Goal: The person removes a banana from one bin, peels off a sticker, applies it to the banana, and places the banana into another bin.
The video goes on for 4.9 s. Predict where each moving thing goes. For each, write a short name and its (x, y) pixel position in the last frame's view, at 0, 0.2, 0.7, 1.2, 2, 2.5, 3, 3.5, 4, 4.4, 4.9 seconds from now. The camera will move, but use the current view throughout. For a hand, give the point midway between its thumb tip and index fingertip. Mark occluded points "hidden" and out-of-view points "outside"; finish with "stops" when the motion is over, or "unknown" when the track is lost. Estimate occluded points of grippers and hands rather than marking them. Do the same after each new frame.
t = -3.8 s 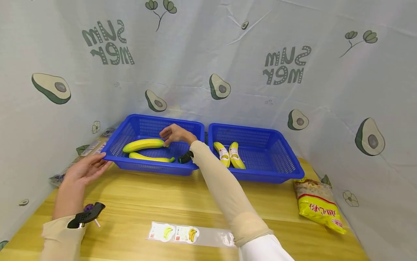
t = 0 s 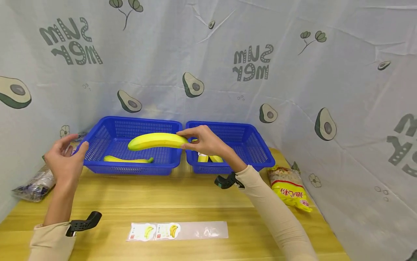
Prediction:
yellow banana: (160, 140) (164, 146) (174, 159) (180, 171) (185, 188) (187, 190) stops
left hand: (87, 138) (98, 135) (153, 154) (169, 176) (176, 196) (178, 200) stops
right hand: (186, 141) (190, 148) (198, 161) (203, 174) (206, 192) (206, 194) (207, 196) (207, 196) (207, 197) (206, 194) (204, 189)

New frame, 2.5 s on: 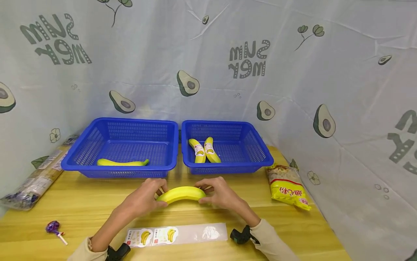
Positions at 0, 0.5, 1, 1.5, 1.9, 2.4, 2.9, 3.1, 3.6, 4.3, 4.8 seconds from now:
right hand: (203, 196) (204, 198) (204, 198) (204, 198) (203, 196) (201, 192) (191, 208) (186, 218) (179, 232) (181, 234) (183, 239)

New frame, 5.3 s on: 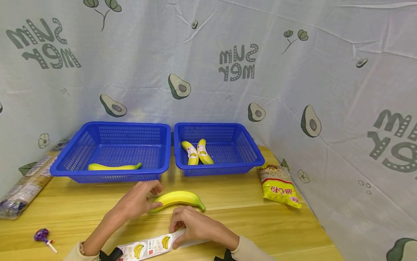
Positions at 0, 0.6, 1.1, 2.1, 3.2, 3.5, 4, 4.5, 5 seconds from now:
white sticker with banana picture: (160, 244) (161, 235) (168, 222) (178, 212) (182, 215) stops
long sticker backing strip: (170, 242) (171, 234) (179, 221) (188, 210) (191, 215) stops
left hand: (169, 201) (166, 199) (166, 205) (171, 213) (177, 216) stops
right hand: (178, 243) (179, 236) (185, 223) (187, 209) (181, 213) (182, 215) (185, 214) (189, 215) (192, 211)

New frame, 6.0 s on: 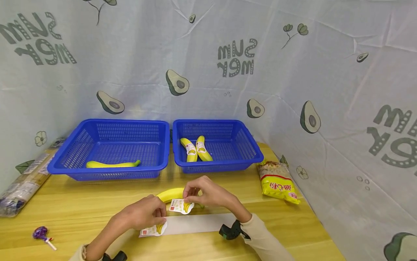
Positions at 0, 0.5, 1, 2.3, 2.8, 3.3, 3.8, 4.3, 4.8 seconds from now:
white sticker with banana picture: (182, 206) (182, 204) (178, 199) (177, 192) stops
left hand: (172, 226) (173, 217) (177, 197) (176, 190) (175, 191) (178, 192) (178, 196) (176, 197) (166, 204)
right hand: (191, 203) (190, 200) (188, 195) (189, 188) (189, 188) (186, 190) (186, 193) (189, 193) (190, 194)

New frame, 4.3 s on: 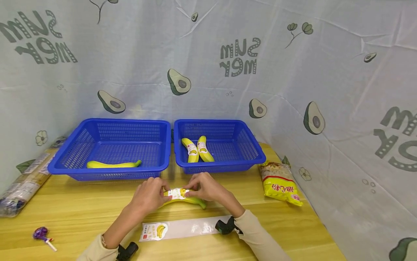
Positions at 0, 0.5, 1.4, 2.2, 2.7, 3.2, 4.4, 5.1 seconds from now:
yellow banana: (178, 196) (179, 196) (190, 197) (207, 175) (215, 147) (217, 137) (217, 142) (218, 146)
white sticker with banana picture: (178, 194) (179, 195) (189, 196) (209, 174) (216, 147) (217, 136) (218, 143) (219, 146)
left hand: (177, 198) (167, 205) (180, 200) (190, 173) (192, 171) (193, 166) (189, 166) (189, 166)
right hand: (190, 194) (192, 195) (192, 195) (212, 170) (221, 142) (223, 133) (225, 142) (226, 147)

